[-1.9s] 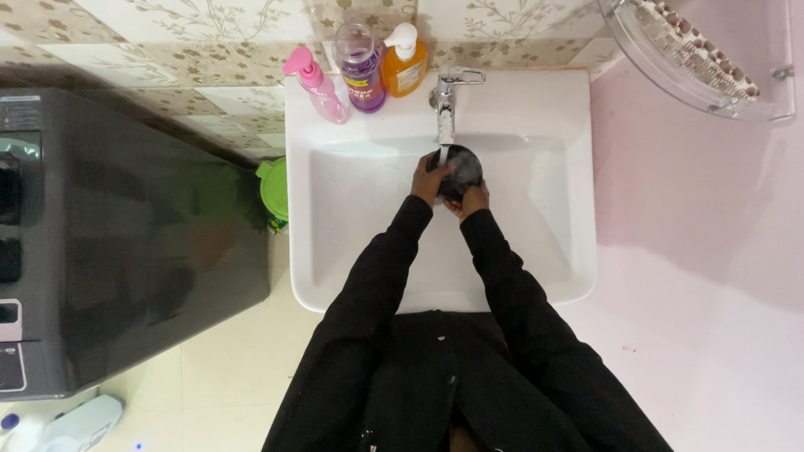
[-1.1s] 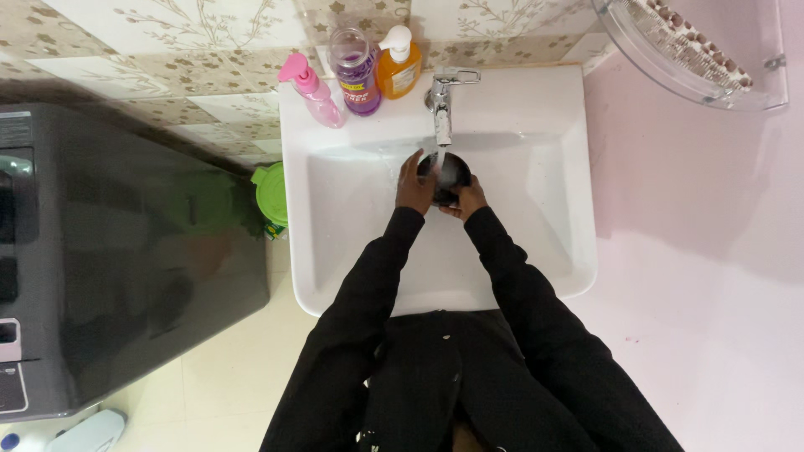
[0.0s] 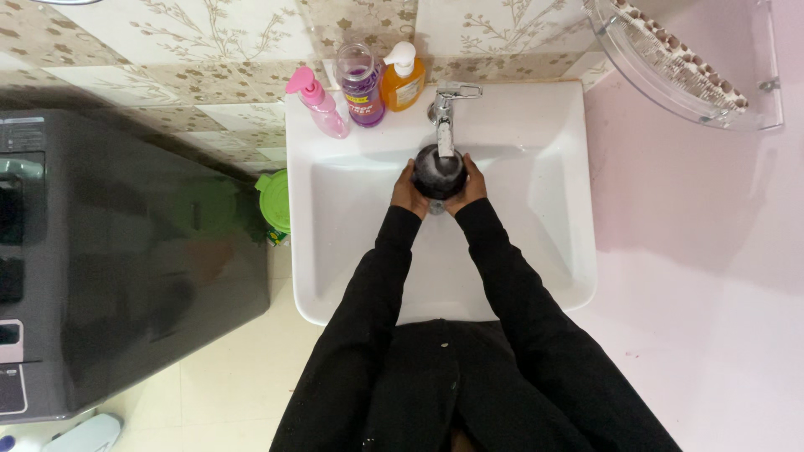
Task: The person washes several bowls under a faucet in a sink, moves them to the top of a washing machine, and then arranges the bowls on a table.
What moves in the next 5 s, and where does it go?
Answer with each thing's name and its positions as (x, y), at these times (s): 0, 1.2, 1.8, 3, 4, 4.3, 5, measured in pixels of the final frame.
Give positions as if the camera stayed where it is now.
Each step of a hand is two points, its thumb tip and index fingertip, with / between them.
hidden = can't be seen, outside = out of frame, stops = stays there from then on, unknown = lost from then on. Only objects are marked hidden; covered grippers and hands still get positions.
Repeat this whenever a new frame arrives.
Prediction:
small black bowl: (440, 172) (440, 187) (437, 189) (443, 185) (444, 188) (437, 183) (425, 187)
left hand: (408, 161)/(424, 159) (423, 173)/(430, 167) (420, 183)/(420, 166) (420, 178)/(437, 169) (434, 199)/(424, 167) (415, 195)/(413, 162) (423, 206)/(429, 197)
right hand: (466, 155)/(446, 154) (441, 223)/(439, 199) (441, 222)/(437, 212) (463, 189)/(474, 165) (454, 190)/(446, 191) (451, 186)/(446, 172) (466, 124)/(472, 110)

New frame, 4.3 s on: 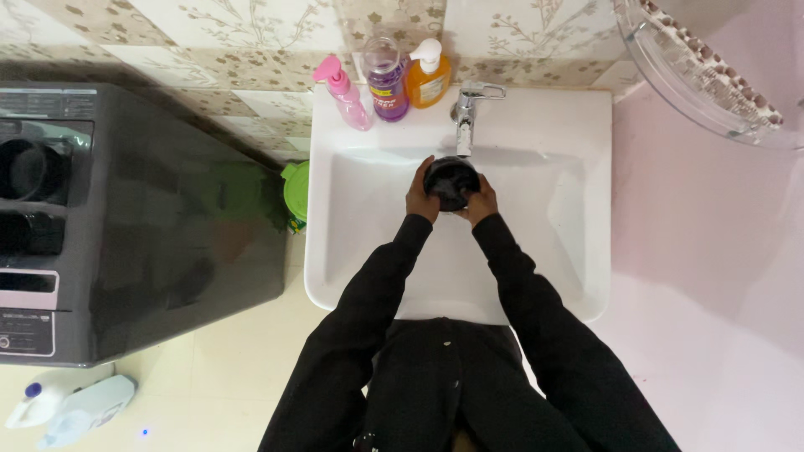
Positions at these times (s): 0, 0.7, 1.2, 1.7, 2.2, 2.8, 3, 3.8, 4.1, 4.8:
small black bowl: (451, 183) (440, 187) (436, 181) (428, 189) (458, 217) (467, 255) (470, 251) (485, 217) (480, 243) (386, 307)
chrome faucet lever: (482, 92) (482, 92) (466, 100) stops
left hand: (428, 193)/(429, 160) (436, 205)/(443, 197) (430, 194)/(426, 185) (430, 210)/(409, 179) (447, 242)/(444, 196) (440, 264)/(467, 239) (446, 252)/(475, 227) (499, 236)/(464, 190) (497, 266)/(458, 229) (397, 326)/(371, 279)
right hand: (465, 187)/(462, 173) (483, 125)/(490, 112) (459, 122)/(471, 118) (468, 181)/(466, 175) (489, 211)/(480, 195) (471, 285)/(476, 230) (470, 282)/(475, 218) (493, 248)/(474, 190) (495, 271)/(466, 219) (401, 327)/(387, 270)

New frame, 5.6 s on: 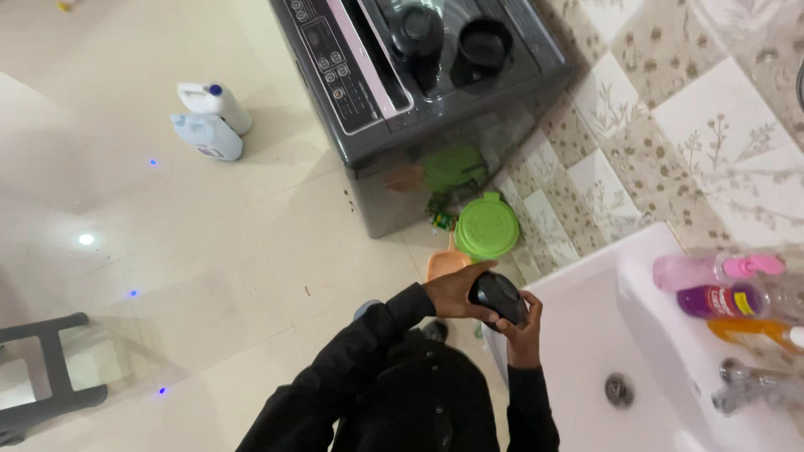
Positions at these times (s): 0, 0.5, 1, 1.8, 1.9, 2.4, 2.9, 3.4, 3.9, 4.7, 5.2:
small black bowl: (498, 299) (465, 194) (383, 100) stops
small black bowl: (485, 44) (485, 44) (485, 44) (491, 58) (495, 71) (491, 210) (572, 420) (606, 429) (650, 411) (641, 398) (634, 391)
left hand: (495, 324)/(495, 266) (466, 214)/(454, 159) (385, 130)/(356, 66) (438, 126)/(436, 88) (438, 123)/(437, 94) (480, 190)/(494, 174) (566, 415)/(601, 392) (600, 417)/(627, 400) (646, 406)/(665, 381) (635, 400)/(648, 371) (633, 398)/(644, 367)
right hand: (500, 322)/(521, 293) (472, 214)/(494, 192) (388, 125)/(414, 89) (477, 75)/(483, 69) (483, 92)/(487, 87) (478, 240)/(488, 229) (590, 440)/(605, 443) outside (755, 402)/(728, 395) (792, 421)/(770, 416) (635, 412)/(638, 404)

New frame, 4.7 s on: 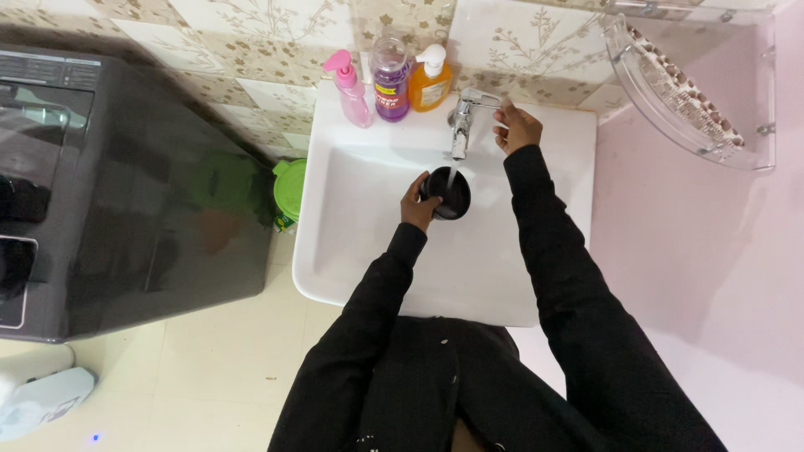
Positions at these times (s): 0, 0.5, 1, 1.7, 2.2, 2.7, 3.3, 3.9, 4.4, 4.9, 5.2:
small black bowl: (446, 193) (444, 192) (451, 201) (448, 208) (453, 213) (448, 193) (450, 209) (449, 201) (446, 215) (445, 204) (453, 191)
left hand: (440, 202)/(428, 174) (438, 202)/(424, 175) (438, 210)/(431, 180) (433, 213)/(427, 189) (438, 210)/(439, 188) (426, 200)/(426, 182) (445, 188)/(446, 184) (439, 186)/(440, 181) (429, 201)/(443, 182) (432, 202)/(429, 186) (442, 196)/(434, 177)
right hand: (508, 103)/(502, 114) (457, 203)/(458, 194) (458, 187)/(472, 201) (462, 193)/(466, 210) (458, 194)/(465, 198) (460, 201)/(470, 189) (467, 209)/(458, 189) (463, 204)/(461, 188) (457, 215)/(453, 202) (455, 209)/(454, 205) (466, 200)/(462, 196)

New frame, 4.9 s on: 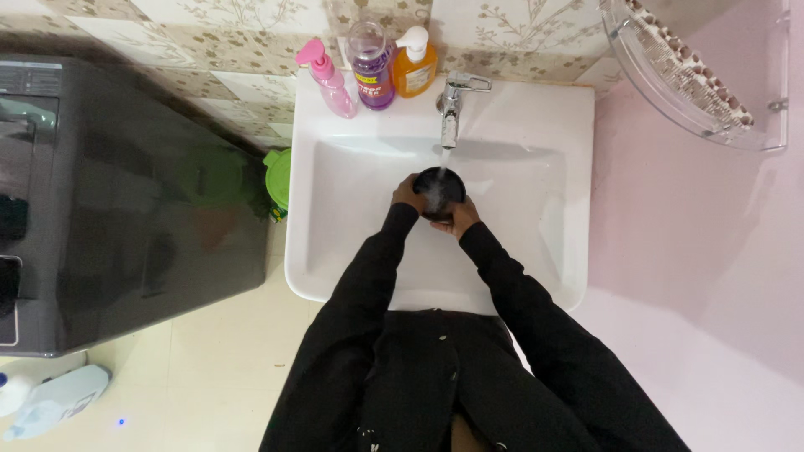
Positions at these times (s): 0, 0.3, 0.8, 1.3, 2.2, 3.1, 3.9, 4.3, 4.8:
small black bowl: (438, 193) (445, 180) (449, 186) (444, 187) (453, 185) (447, 196) (438, 184) (452, 184) (444, 178)
left hand: (425, 191)/(422, 174) (435, 186)/(425, 166) (434, 187)/(430, 164) (428, 190)/(425, 166) (436, 192)/(428, 169) (428, 193)/(427, 171) (420, 183)/(418, 169) (435, 188)/(432, 161) (451, 210)/(450, 200)
right hand: (449, 198)/(448, 193) (460, 188)/(456, 183) (462, 187)/(456, 185) (452, 192)/(446, 188) (460, 195)/(452, 187) (461, 198)/(459, 189) (450, 194)/(452, 193) (459, 195)/(452, 182) (458, 177)/(463, 180)

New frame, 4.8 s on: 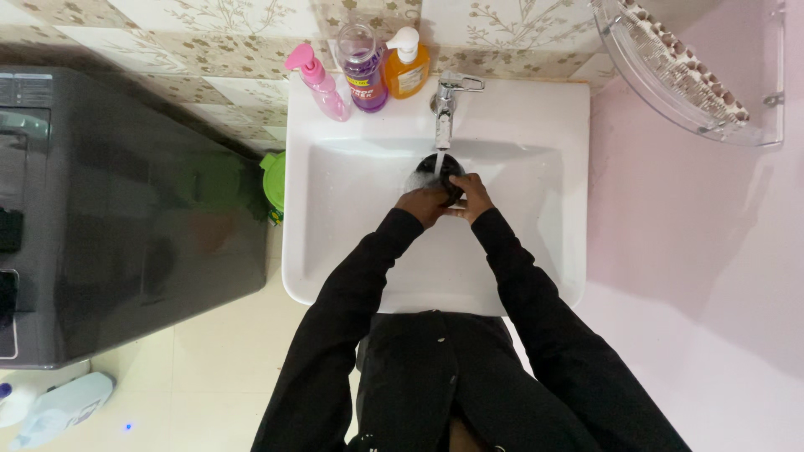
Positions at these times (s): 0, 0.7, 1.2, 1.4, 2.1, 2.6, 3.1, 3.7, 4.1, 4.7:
small black bowl: (440, 178) (432, 175) (444, 175) (450, 176) (445, 190) (420, 190) (436, 173) (433, 165) (414, 196) (402, 227)
left hand: (447, 210)/(446, 200) (400, 153)/(414, 163) (435, 167)/(415, 154) (451, 168)/(428, 148) (452, 161)/(444, 161) (397, 163)/(403, 172) (411, 146)/(420, 157) (404, 143)/(417, 152) (384, 186)/(384, 175) (380, 214)/(379, 216)
right hand: (453, 177)/(458, 180) (453, 153)/(442, 156) (459, 156)/(448, 159) (463, 160)/(450, 161) (462, 155)/(447, 155) (423, 161)/(424, 160) (460, 111)/(476, 78) (432, 117)/(459, 96) (432, 192)/(426, 188) (408, 238)/(395, 218)

